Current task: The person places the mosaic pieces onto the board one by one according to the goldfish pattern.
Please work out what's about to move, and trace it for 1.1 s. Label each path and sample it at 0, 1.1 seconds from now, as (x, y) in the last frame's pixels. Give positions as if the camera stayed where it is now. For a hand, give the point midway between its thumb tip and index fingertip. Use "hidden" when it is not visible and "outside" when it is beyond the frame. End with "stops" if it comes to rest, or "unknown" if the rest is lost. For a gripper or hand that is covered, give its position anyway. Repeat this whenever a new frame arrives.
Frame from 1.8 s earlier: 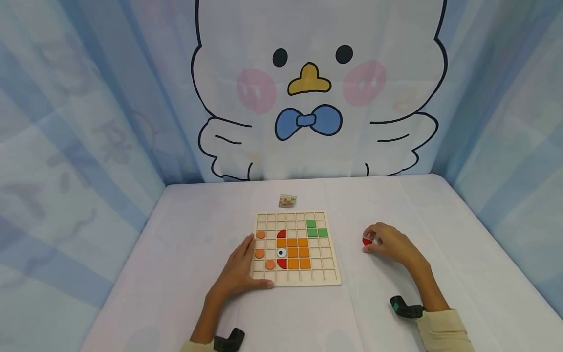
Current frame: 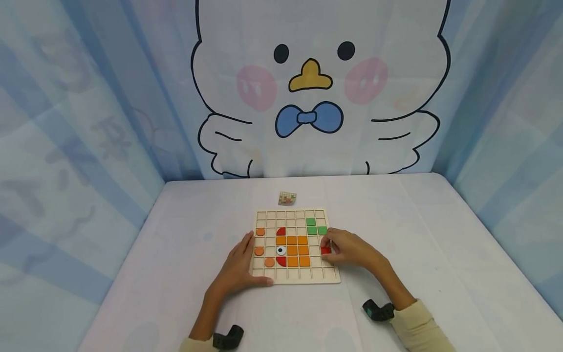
red mosaic piece: (325, 250) (315, 259)
right hand: (324, 252) (312, 262)

